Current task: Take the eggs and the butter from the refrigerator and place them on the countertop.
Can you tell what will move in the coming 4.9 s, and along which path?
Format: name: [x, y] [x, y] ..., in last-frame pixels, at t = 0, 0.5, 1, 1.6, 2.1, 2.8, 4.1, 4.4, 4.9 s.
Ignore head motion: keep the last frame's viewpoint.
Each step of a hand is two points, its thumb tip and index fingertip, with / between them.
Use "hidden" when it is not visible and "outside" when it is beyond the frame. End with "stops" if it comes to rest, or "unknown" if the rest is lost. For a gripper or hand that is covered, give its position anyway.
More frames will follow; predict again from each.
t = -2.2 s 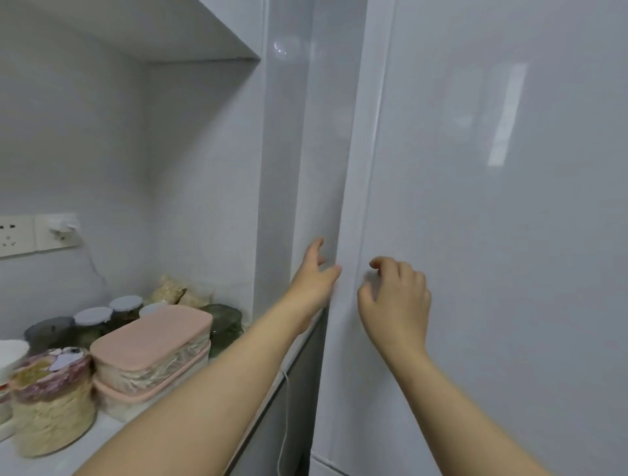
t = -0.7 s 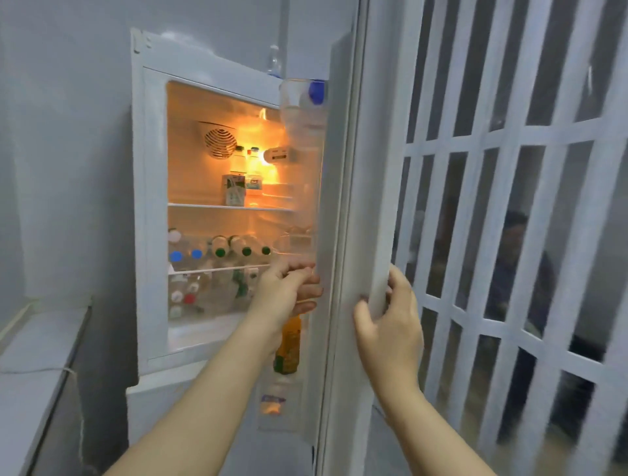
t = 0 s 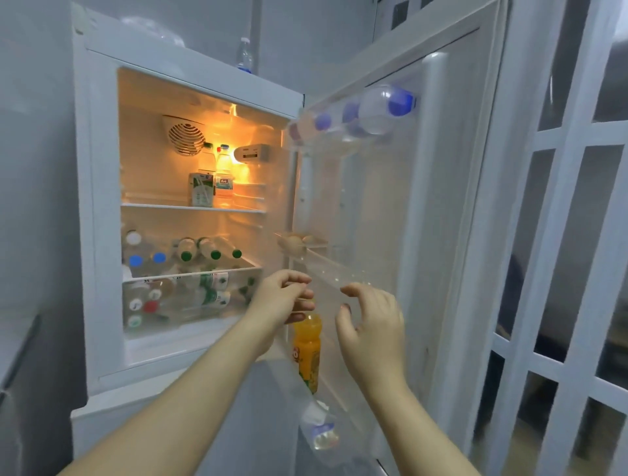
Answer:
brown egg: hidden [283, 235] [291, 240] [299, 244] [298, 244] hidden [202, 220] [83, 275] hidden
light tan egg: hidden [295, 241] [302, 245] [308, 249] [310, 250] hidden [240, 227] [144, 278] outside
left hand: [301, 279]/[311, 277] [274, 221]/[284, 219] [295, 232]/[306, 235] [302, 239]/[306, 243] [307, 239]/[314, 239] [306, 235]/[313, 239] [207, 210]/[209, 213] [86, 259]/[93, 260] unknown
right hand: [343, 305]/[337, 292] [307, 225]/[304, 221] [301, 233]/[303, 237] [305, 238]/[304, 237] [303, 234]/[303, 237] [304, 235]/[302, 237] [234, 216]/[233, 217] [131, 265]/[132, 266] unknown

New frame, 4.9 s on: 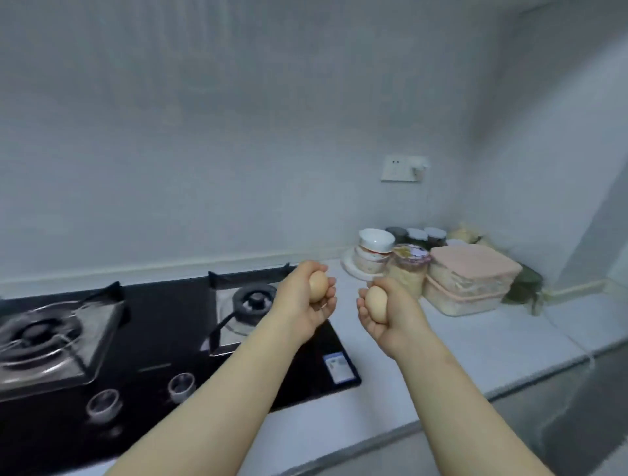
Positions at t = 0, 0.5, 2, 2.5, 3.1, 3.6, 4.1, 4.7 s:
brown egg: [317, 287] outside outside outside outside outside outside outside
light tan egg: [377, 304] outside outside outside outside outside outside outside
left hand: [327, 269]/[330, 272] outside outside outside outside outside outside outside
right hand: [366, 283]/[366, 287] outside outside outside outside outside outside outside

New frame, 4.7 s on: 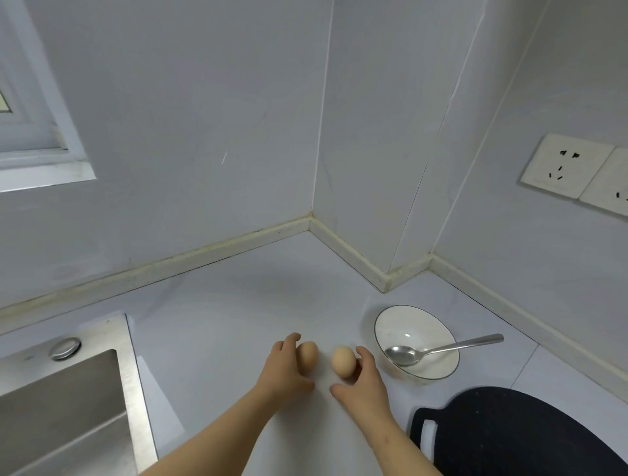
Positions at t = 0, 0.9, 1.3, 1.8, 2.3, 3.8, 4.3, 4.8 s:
light tan egg: [343, 361] [365, 362] [365, 362] [365, 362] [365, 362] hidden hidden hidden
left hand: [310, 380]/[298, 330] [304, 421]/[297, 400] [309, 446]/[309, 431] outside/[366, 475] unknown
right hand: [334, 390]/[351, 345] [344, 458]/[365, 430] outside/[367, 475] outside unknown

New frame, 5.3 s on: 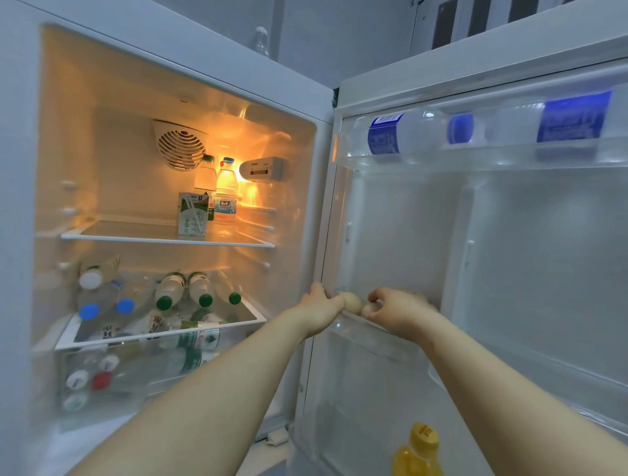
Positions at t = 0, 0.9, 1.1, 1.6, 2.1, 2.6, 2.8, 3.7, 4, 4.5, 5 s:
yellowish tan egg: [350, 303] [350, 303] [350, 303] [350, 303] [356, 305] [356, 306] [355, 302] [350, 283] [346, 278] [332, 268] [277, 297]
pale cream egg: [371, 310] hidden hidden hidden hidden hidden hidden hidden hidden hidden [378, 283]
left hand: [340, 299]/[329, 299] [352, 300]/[325, 296] [351, 302]/[325, 296] [356, 301]/[349, 267] [359, 303]/[353, 298] [374, 289]/[374, 283] [356, 300]/[354, 293] [353, 295]/[352, 280] [353, 286]/[347, 265] [353, 269]/[341, 259] [283, 275]/[287, 281]
right hand: [368, 305]/[366, 296] [366, 312]/[364, 302] [367, 309]/[363, 303] [371, 294]/[392, 277] [380, 291]/[397, 282] [385, 292]/[397, 284] [380, 292]/[396, 285] [397, 306]/[393, 296] [395, 305]/[391, 297] [395, 296]/[393, 290] [359, 270]/[359, 276]

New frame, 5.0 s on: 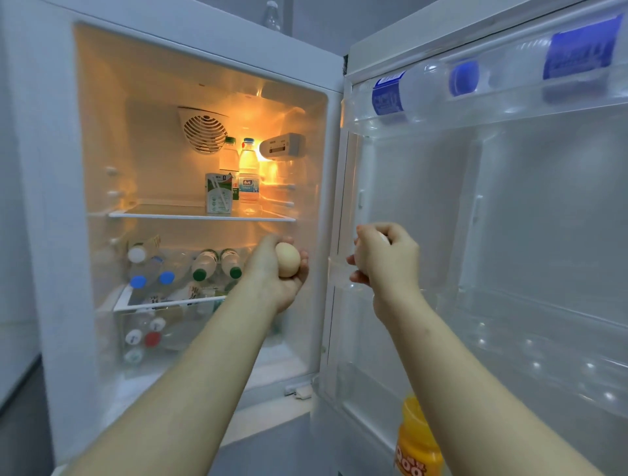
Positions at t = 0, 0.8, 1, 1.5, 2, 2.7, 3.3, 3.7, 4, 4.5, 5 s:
pale cream egg: [379, 241] outside hidden hidden hidden hidden hidden hidden hidden hidden hidden

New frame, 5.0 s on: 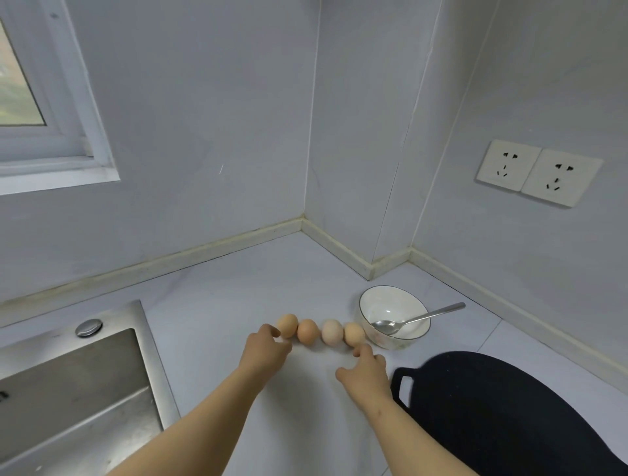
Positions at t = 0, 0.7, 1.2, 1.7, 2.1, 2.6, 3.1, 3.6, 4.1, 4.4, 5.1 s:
left hand: [285, 341]/[278, 330] [310, 353]/[312, 345] outside unknown
right hand: [340, 369]/[351, 349] [352, 364]/[361, 349] outside unknown

